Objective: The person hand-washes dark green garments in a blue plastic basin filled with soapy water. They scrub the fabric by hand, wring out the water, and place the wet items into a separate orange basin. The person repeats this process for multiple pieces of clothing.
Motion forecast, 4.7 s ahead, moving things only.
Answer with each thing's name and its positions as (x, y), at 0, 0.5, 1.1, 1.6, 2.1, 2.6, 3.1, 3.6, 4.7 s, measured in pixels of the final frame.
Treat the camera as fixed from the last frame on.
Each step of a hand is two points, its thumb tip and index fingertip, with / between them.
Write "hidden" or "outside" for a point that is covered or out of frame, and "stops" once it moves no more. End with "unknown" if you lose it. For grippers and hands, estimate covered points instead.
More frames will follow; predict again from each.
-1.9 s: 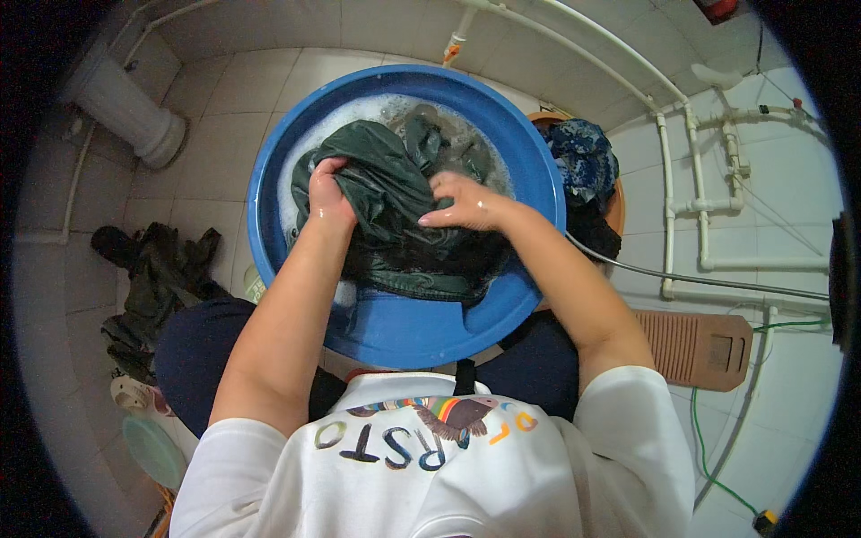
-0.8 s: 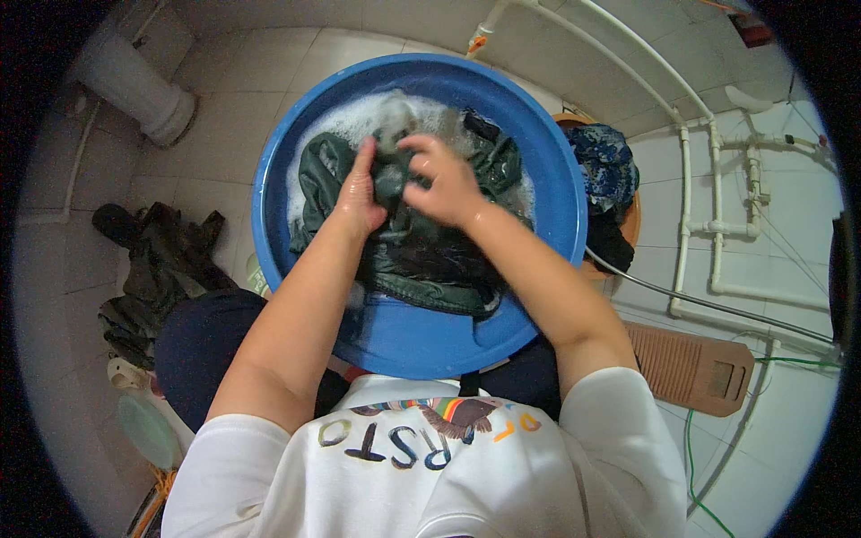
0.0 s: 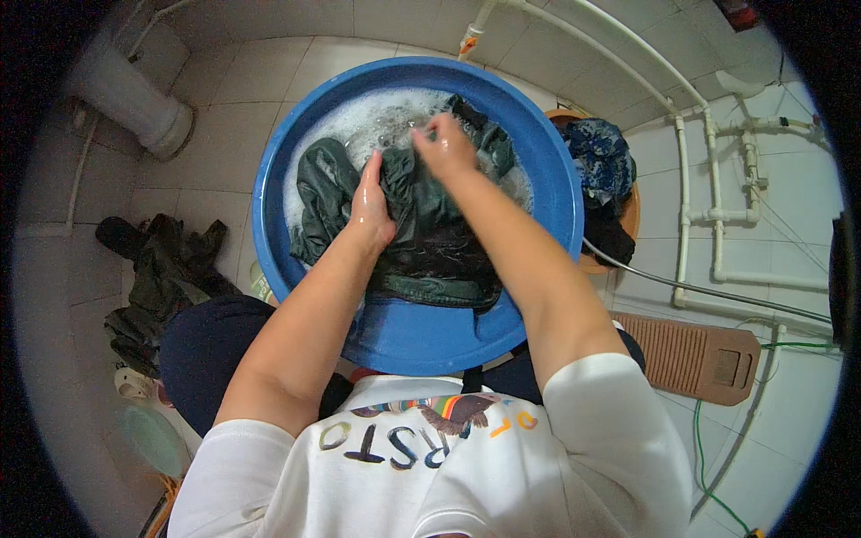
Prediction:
left hand: (371, 155)/(396, 158) (356, 152)/(381, 151) (379, 165)/(395, 170) (351, 153)/(368, 149) (362, 156)/(396, 160) (371, 172)/(392, 172) (371, 158)/(356, 155) (372, 159)/(395, 151) (406, 173)/(379, 128)
right hand: (408, 139)/(424, 136) (409, 165)/(417, 158) (368, 188)/(380, 191) (445, 172)/(465, 175) (356, 230)/(370, 219) (360, 207)/(373, 204) (440, 173)/(461, 170) (349, 234)/(363, 221) (462, 190)/(468, 169)

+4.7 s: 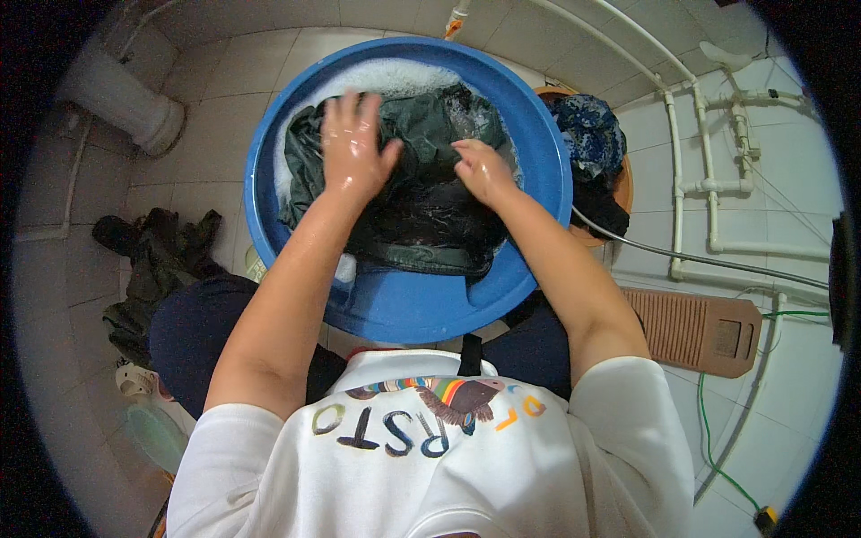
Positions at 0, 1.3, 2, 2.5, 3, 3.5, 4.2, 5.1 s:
dark green garment: (408, 182) (437, 195) (400, 182) (427, 203) (418, 186) (451, 173) (445, 198) (417, 189)
left hand: (395, 146)/(366, 103) (357, 119)/(389, 119) (391, 164)/(407, 168) (412, 141)/(430, 153) (395, 169)/(371, 131) (340, 135)/(350, 112) (362, 143)/(373, 118) (385, 160)/(407, 168)
right hand: (451, 161)/(457, 142) (498, 156)/(490, 133) (380, 207)/(386, 213) (448, 135)/(454, 153) (472, 174)/(484, 164) (612, 111)/(598, 104) (524, 175)/(527, 144) (384, 223)/(402, 231)

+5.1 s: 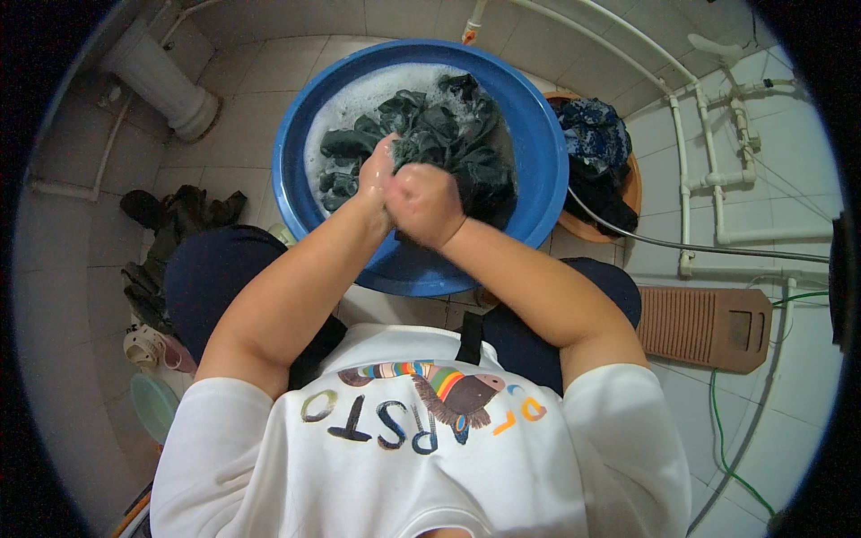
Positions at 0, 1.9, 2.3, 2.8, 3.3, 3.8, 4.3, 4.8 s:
dark green garment: (424, 155) (416, 143) (419, 167) (415, 174) (428, 154) (425, 166) (419, 165) (439, 159)
left hand: (398, 133)/(417, 141) (376, 104)/(375, 109) (373, 111)/(383, 123) (381, 115)/(371, 112) (397, 126)/(403, 117) (387, 125)/(371, 123) (399, 106)/(398, 104) (414, 138)/(417, 129)
right hand: (392, 177)/(408, 188) (352, 152)/(366, 145) (399, 88)/(411, 99) (423, 112)/(432, 115) (375, 133)/(393, 118) (422, 86)/(438, 88) (423, 116)/(420, 112) (404, 124)/(411, 136)

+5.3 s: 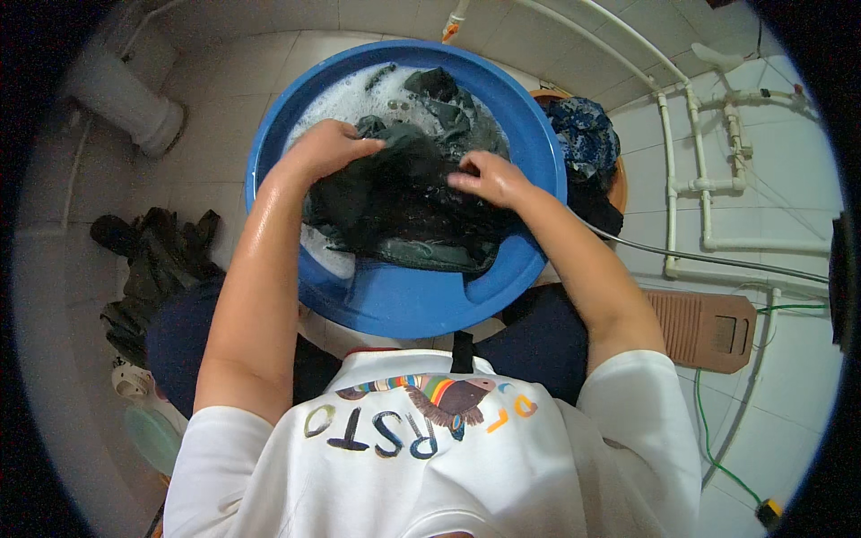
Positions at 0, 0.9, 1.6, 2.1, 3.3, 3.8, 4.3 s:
dark green garment: (406, 188) (416, 181) (408, 195) (384, 193) (402, 201) (417, 200) (423, 193)
left hand: (381, 147)/(357, 155) (426, 225)/(392, 186) (370, 144)/(392, 160) (395, 161)/(409, 179) (412, 157)/(432, 163) (374, 107)/(370, 106) (404, 168)/(394, 102)
right hand: (453, 180)/(466, 167) (482, 148)/(476, 143) (399, 232)/(393, 206) (371, 226)/(384, 233) (419, 164)/(423, 173) (464, 125)/(459, 131) (457, 147)/(452, 129)

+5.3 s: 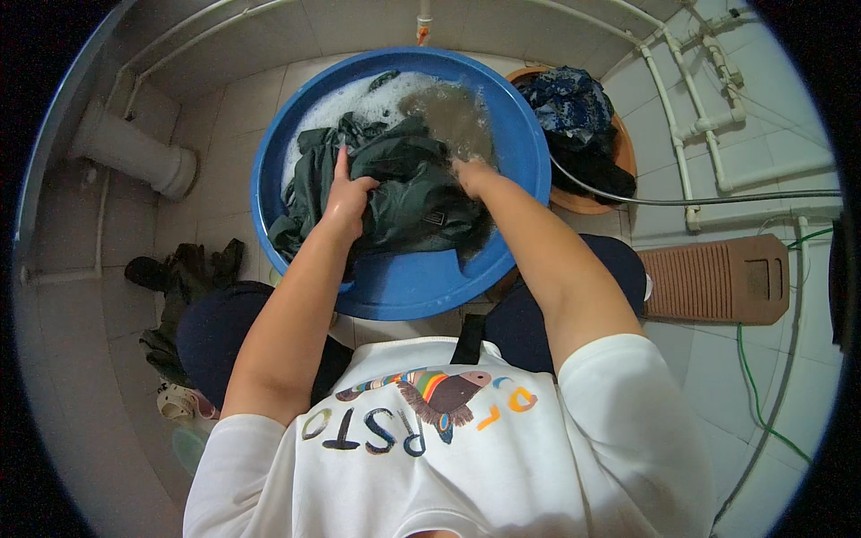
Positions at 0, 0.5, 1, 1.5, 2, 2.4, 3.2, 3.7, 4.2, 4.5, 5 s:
dark green garment: (386, 188) (349, 189) (358, 190) (380, 193) (356, 192) (359, 193) (386, 191) (366, 188) (363, 191) (386, 193) (374, 194)
left hand: (373, 181)/(358, 154) (332, 142)/(376, 147) (384, 167)/(390, 157) (374, 152)/(381, 163) (349, 146)/(384, 152) (381, 165)/(395, 160) (375, 159)/(375, 161) (356, 158)/(378, 154) (348, 185)/(373, 180) (367, 152)/(393, 156) (354, 145)/(390, 148)
right hand: (465, 186)/(451, 168) (358, 186)/(352, 187) (393, 151)/(404, 152) (455, 173)/(457, 174) (375, 182)/(367, 157) (391, 148)/(404, 152) (456, 187)/(471, 174) (353, 242)/(338, 213) (348, 207)/(354, 198) (455, 136)/(472, 136) (392, 160)/(395, 145)

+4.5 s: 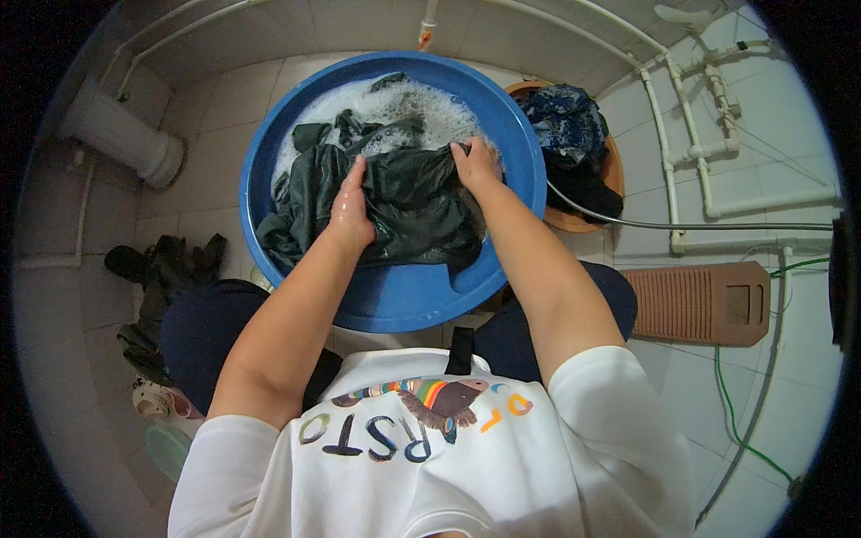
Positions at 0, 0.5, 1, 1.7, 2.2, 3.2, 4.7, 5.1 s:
dark green garment: (377, 199) (366, 200) (360, 200) (374, 201) (357, 195) (373, 205) (381, 202) (371, 202)
left hand: (363, 156)/(388, 162) (350, 147)/(386, 153) (389, 169)/(404, 170) (360, 164)/(377, 165) (338, 171)/(367, 167) (359, 164)/(360, 170) (370, 164)/(374, 167) (359, 156)/(388, 160)
right hand: (450, 146)/(467, 147) (387, 167)/(391, 151) (397, 159)/(412, 170) (437, 178)/(451, 178) (339, 232)/(347, 222) (450, 199)/(451, 185) (445, 176)/(461, 165) (393, 172)/(401, 158)

